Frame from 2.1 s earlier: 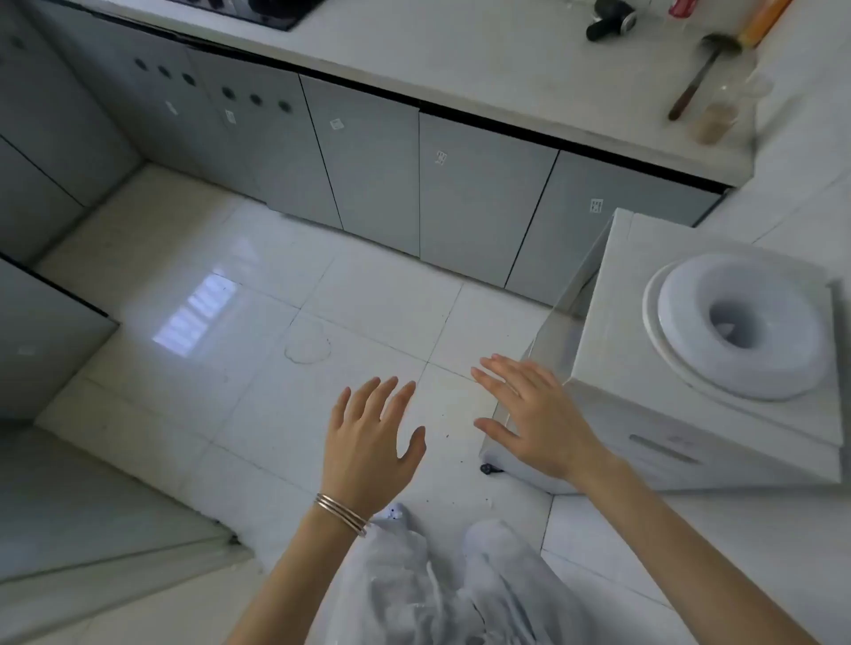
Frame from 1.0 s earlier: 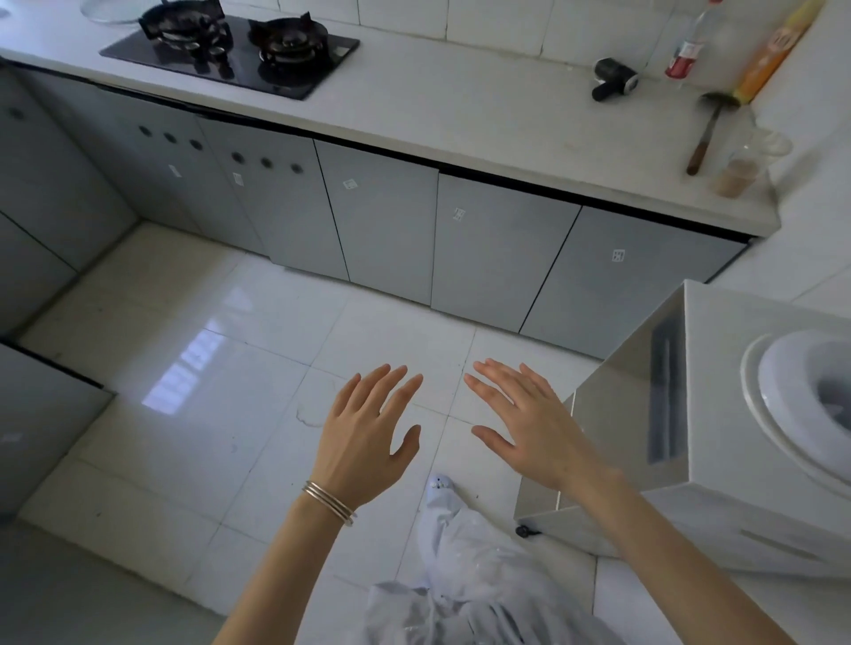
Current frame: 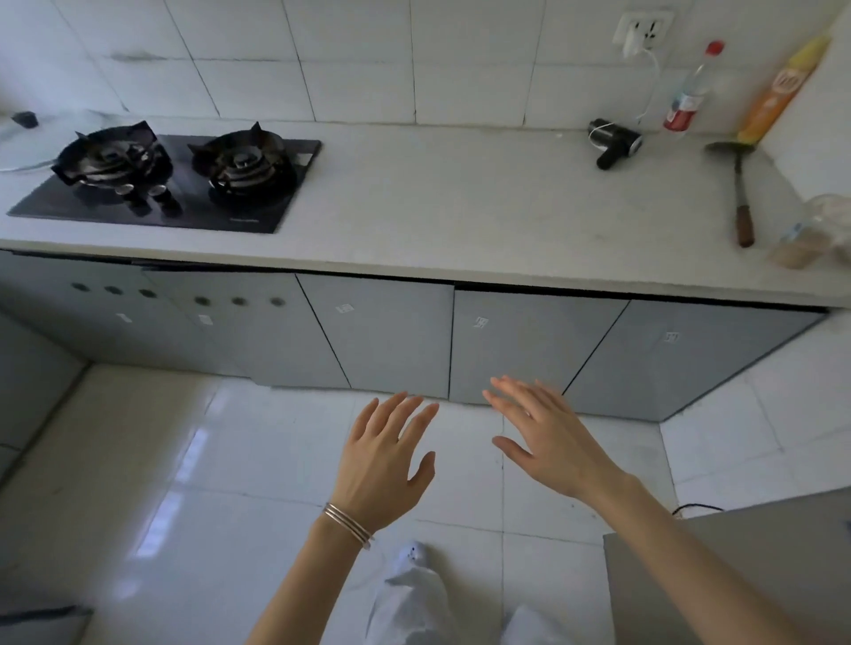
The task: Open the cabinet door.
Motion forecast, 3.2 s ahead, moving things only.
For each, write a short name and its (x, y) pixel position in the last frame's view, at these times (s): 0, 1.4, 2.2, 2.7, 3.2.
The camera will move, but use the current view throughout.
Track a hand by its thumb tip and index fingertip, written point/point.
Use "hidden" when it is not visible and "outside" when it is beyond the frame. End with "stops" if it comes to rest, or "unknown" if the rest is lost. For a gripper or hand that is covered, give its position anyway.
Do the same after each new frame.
left hand: (429, 453)/(430, 412) (437, 283)/(439, 257) (433, 289)/(437, 259) stops
right hand: (496, 433)/(490, 389) (464, 303)/(466, 282) (456, 300)/(452, 286) (459, 306)/(463, 290) (458, 306)/(459, 294)

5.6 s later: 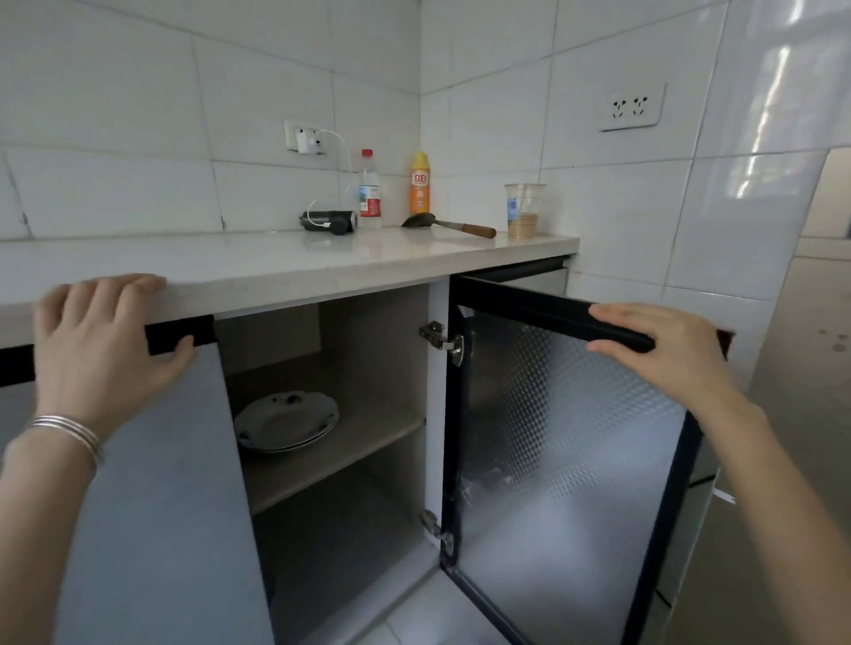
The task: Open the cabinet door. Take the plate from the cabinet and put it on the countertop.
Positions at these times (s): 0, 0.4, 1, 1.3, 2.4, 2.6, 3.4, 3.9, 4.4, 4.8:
grey cabinet door with black trim: (565, 459) (470, 477) stops
grey cabinet door with black trim: (146, 512) (146, 512) (146, 512) (39, 552) outside outside outside stops
left hand: (212, 339)/(188, 290) (188, 338)/(151, 285) (211, 386)/(217, 346) (254, 397)/(230, 388) (205, 571)/(163, 604) outside unknown
right hand: (588, 345)/(590, 309) (354, 339)/(346, 299) (255, 288)/(242, 266) (260, 290)/(241, 269) (220, 322)/(207, 280) (41, 452)/outside outside outside/(118, 628) (329, 548)/(305, 499) (292, 546)/(275, 507)

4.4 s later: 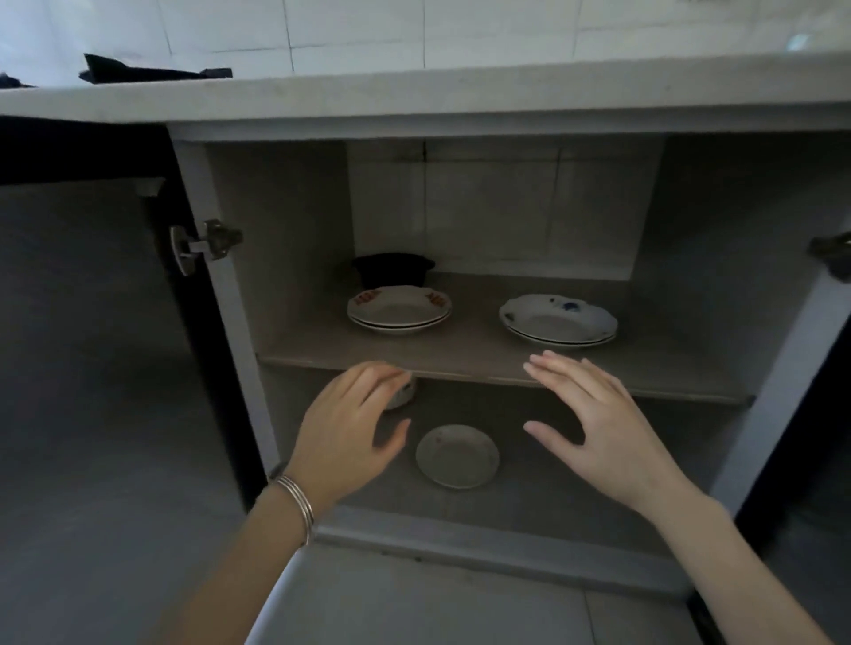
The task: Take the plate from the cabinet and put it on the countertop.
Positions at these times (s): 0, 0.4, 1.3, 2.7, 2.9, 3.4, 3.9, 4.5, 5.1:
stack of white plates with red pattern: (399, 309) (399, 309) (394, 304) (395, 326) (395, 329) (393, 364) (342, 261) outside hidden
left hand: (407, 417)/(404, 379) (422, 402)/(422, 375) (379, 341)/(384, 328) (366, 341)/(361, 314) (369, 349)/(356, 311) (356, 384)/(335, 339) (273, 255)/(266, 264) outside unknown
right hand: (525, 421)/(522, 362) (502, 418)/(501, 374) (452, 363)/(450, 332) (431, 334)/(435, 323) (436, 339)/(441, 318) (440, 378)/(447, 343) (428, 334)/(464, 314) outside outside

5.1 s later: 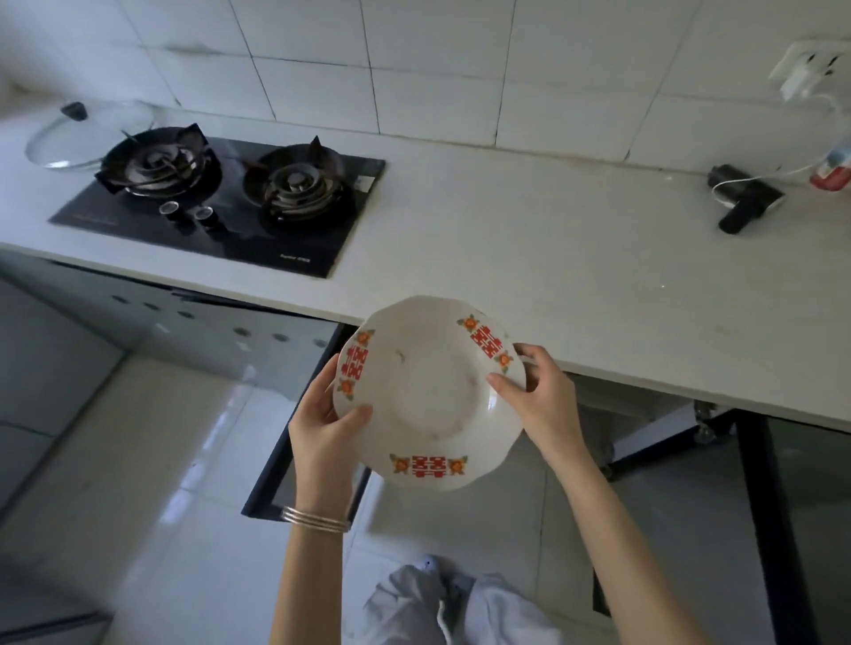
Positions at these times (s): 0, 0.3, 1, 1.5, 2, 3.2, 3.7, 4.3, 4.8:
stack of white plates with red pattern: (428, 392) (379, 435) (107, 640) outside outside outside outside outside outside
left hand: (377, 413)/(351, 360) (320, 476)/(282, 422) outside outside outside outside outside outside outside
right hand: (489, 378)/(505, 352) (437, 403)/(445, 368) (186, 550)/(192, 491) outside outside outside outside outside outside

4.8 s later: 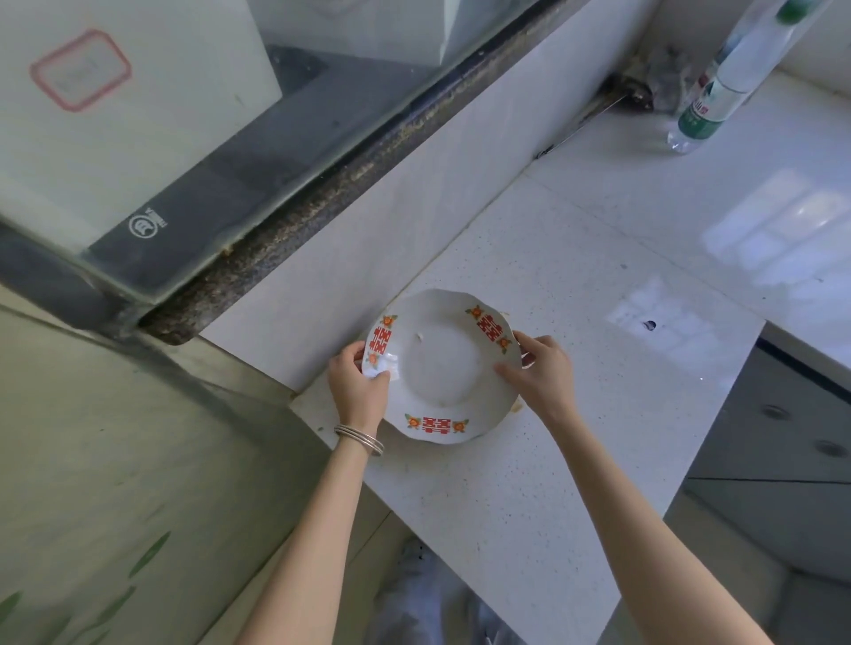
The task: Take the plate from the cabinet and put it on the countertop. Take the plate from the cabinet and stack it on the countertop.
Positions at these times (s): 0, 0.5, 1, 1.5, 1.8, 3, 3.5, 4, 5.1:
left hand: (386, 371)/(382, 352) (421, 357)/(403, 321) (634, 419)/(612, 361) outside/(747, 624) outside unknown
right hand: (500, 364)/(505, 336) (530, 350)/(552, 310) (729, 456)/(770, 404) outside outside unknown

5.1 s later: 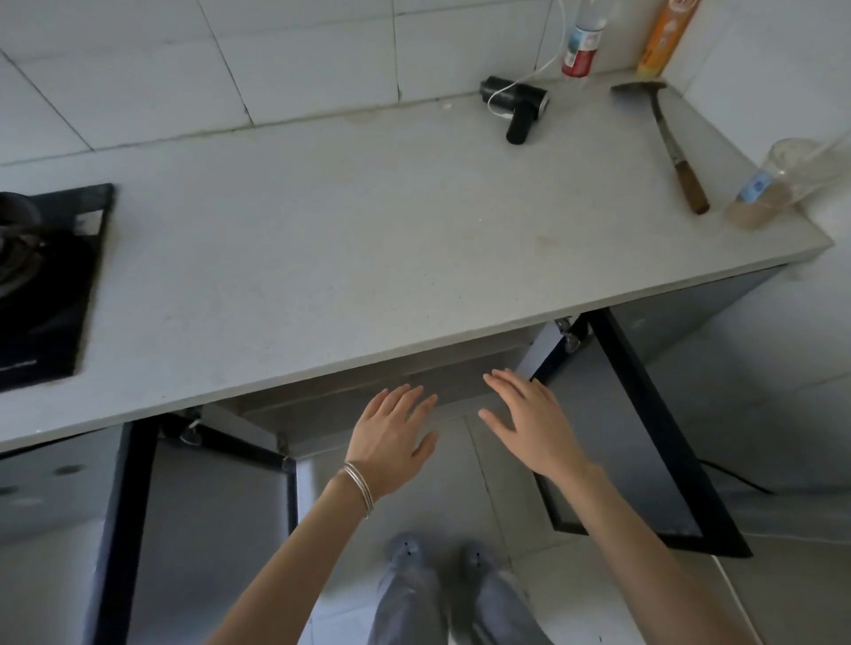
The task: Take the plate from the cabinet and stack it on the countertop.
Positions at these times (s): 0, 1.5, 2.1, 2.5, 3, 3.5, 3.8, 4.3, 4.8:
stack of white plates with blue flowers: hidden (431, 326) (441, 349) (440, 342) (438, 344) (436, 373) (434, 388) (444, 425) (456, 418)
left hand: (433, 433)/(427, 409) (413, 372)/(407, 353) (425, 366)/(423, 355) (423, 354)/(408, 331) (419, 356)/(403, 338) (415, 382)/(399, 364) (410, 395)/(392, 376) (415, 430)/(393, 407) (410, 424)/(385, 395)
right hand: (479, 409)/(486, 373) (443, 350)/(440, 345) (457, 370)/(452, 359) (459, 351)/(461, 334) (461, 355)/(470, 330) (460, 379)/(470, 357) (460, 391)/(470, 370) (479, 425)/(492, 401) (504, 420)/(527, 388)

